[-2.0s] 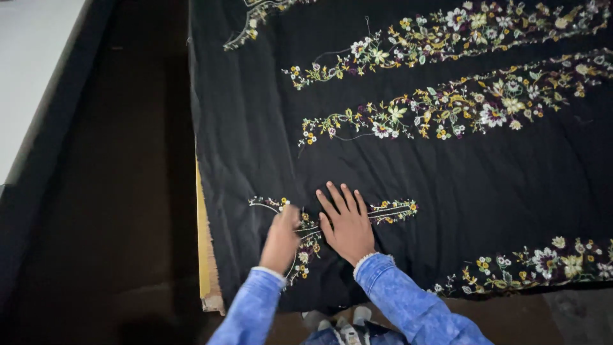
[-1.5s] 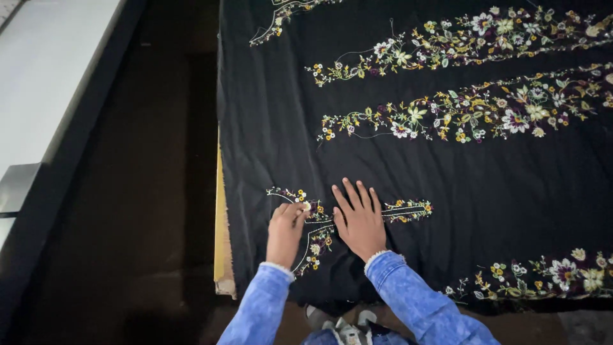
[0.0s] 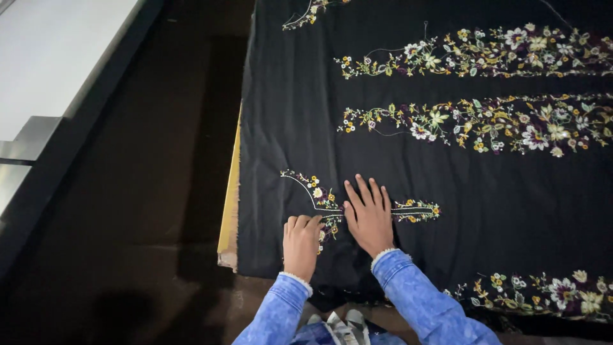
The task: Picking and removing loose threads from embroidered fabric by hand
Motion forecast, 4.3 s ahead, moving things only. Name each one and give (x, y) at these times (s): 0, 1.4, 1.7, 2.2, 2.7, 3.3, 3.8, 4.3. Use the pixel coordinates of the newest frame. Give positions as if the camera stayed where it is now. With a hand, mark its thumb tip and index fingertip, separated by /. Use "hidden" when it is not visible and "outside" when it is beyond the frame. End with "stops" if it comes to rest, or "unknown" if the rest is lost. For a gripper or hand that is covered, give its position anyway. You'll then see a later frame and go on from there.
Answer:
left hand: (322, 224)/(321, 220) (309, 230)/(308, 228) (300, 204)/(299, 202) (310, 166)/(305, 162) (310, 189)/(310, 188) (321, 241)/(318, 231) (327, 233)/(327, 233) (334, 228)/(332, 232)
right hand: (347, 204)/(345, 182) (349, 185)/(355, 162) (346, 194)/(355, 171) (354, 156)/(362, 133) (356, 176)/(363, 152) (348, 217)/(347, 197) (333, 217)/(335, 194) (333, 214)/(334, 192)

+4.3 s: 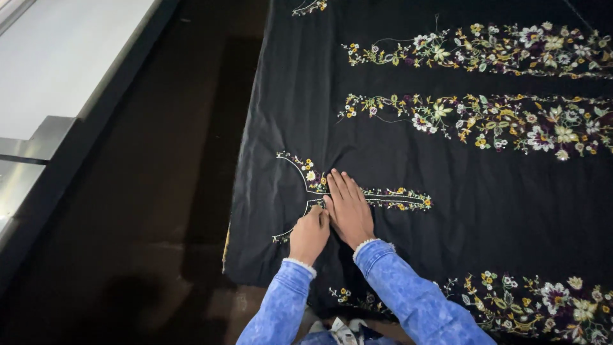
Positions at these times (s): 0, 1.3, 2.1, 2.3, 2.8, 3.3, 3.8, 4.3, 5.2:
left hand: (326, 212)/(324, 217) (321, 218)/(321, 221) (277, 235)/(276, 242) (278, 220)/(275, 232) (321, 205)/(319, 209) (309, 214)/(312, 214) (325, 214)/(326, 215) (337, 223)/(335, 232) (324, 217)/(322, 220)

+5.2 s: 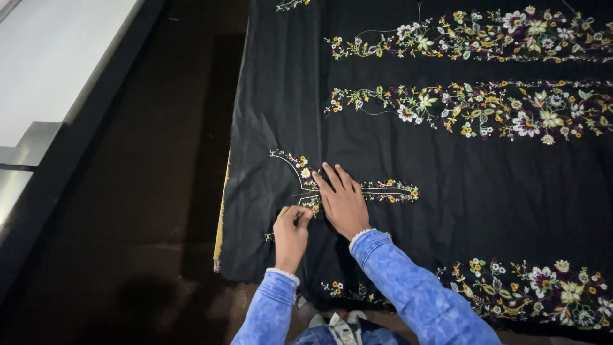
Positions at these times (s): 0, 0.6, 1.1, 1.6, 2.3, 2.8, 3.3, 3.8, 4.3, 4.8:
black floral embroidered fabric: (426, 131) (425, 131) (425, 131) (427, 132) (424, 132) (425, 132) (423, 133) (423, 134) (441, 138) (433, 135)
left hand: (312, 213)/(310, 216) (313, 217)/(312, 220) (270, 218)/(274, 223) (251, 208)/(251, 211) (287, 230)/(284, 238) (249, 240)/(253, 237) (233, 216)/(227, 232) (251, 221)/(242, 224) (300, 233)/(298, 234) (308, 233)/(308, 235)
right hand: (322, 192)/(312, 173) (321, 190)/(311, 172) (320, 190)/(311, 172) (322, 192)/(314, 173) (322, 190)/(316, 172) (322, 194)/(313, 175) (325, 199)/(316, 181) (334, 199)/(327, 180) (367, 207)/(360, 187) (323, 201)/(323, 180)

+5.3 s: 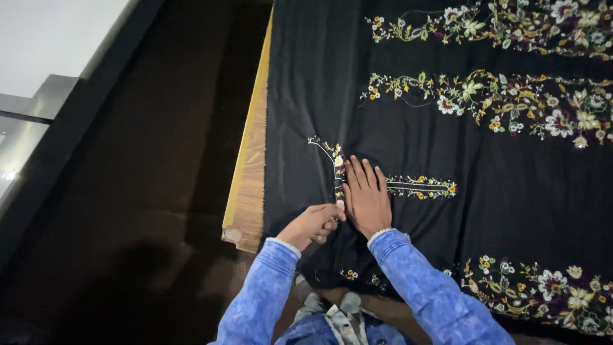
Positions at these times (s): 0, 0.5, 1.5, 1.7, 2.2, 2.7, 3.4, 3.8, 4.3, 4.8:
left hand: (340, 210)/(343, 215) (257, 194)/(249, 203) (326, 197)/(328, 198) (336, 203)/(336, 202) (339, 203)/(338, 206) (280, 185)/(278, 190) (337, 197)/(335, 198) (341, 198)/(346, 198) (318, 200)/(320, 200) (337, 198)/(338, 199)

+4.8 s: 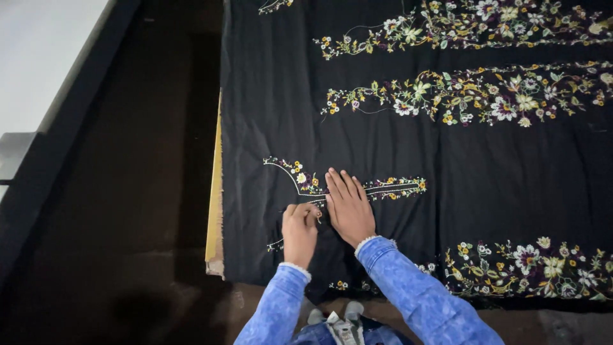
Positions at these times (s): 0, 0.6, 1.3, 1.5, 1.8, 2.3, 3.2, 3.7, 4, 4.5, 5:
black floral embroidered fabric: (424, 125) (424, 124) (424, 122) (422, 126) (424, 127) (426, 125) (418, 126) (411, 127) (411, 127) (414, 125) (416, 124)
small bunch of loose threads: hidden hidden hidden hidden hidden hidden hidden (154, 223) (178, 234) hidden hidden
left hand: (314, 211)/(315, 212) (310, 213)/(320, 212) (293, 202)/(294, 198) (289, 185)/(288, 184) (315, 212)/(314, 209) (317, 215)/(318, 206) (275, 210)/(279, 210) (149, 230)/(140, 210) (151, 231)/(142, 216) (299, 236)/(296, 229) (302, 233)/(301, 234)
right hand: (327, 196)/(327, 174) (327, 195)/(326, 173) (328, 195)/(325, 174) (327, 197)/(324, 175) (328, 198)/(325, 176) (329, 199)/(325, 176) (325, 200)/(324, 177) (324, 200)/(323, 178) (323, 200)/(320, 179) (318, 202)/(322, 179) (316, 203)/(322, 178)

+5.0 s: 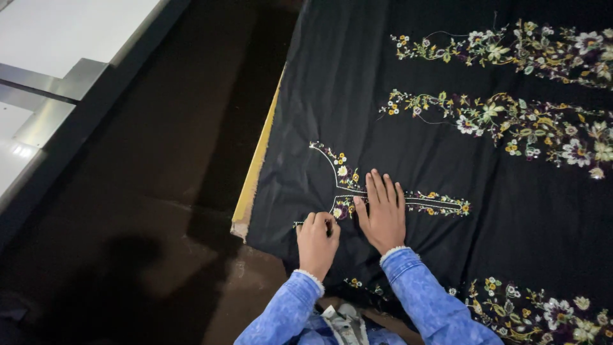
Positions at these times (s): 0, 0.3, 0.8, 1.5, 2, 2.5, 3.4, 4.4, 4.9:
left hand: (332, 222)/(332, 223) (338, 226)/(334, 230) (258, 210)/(261, 213) (327, 221)/(329, 222) (329, 225)/(334, 229) (329, 230)/(330, 223) (277, 258)/(288, 253) (264, 210)/(266, 212) (306, 236)/(310, 228)

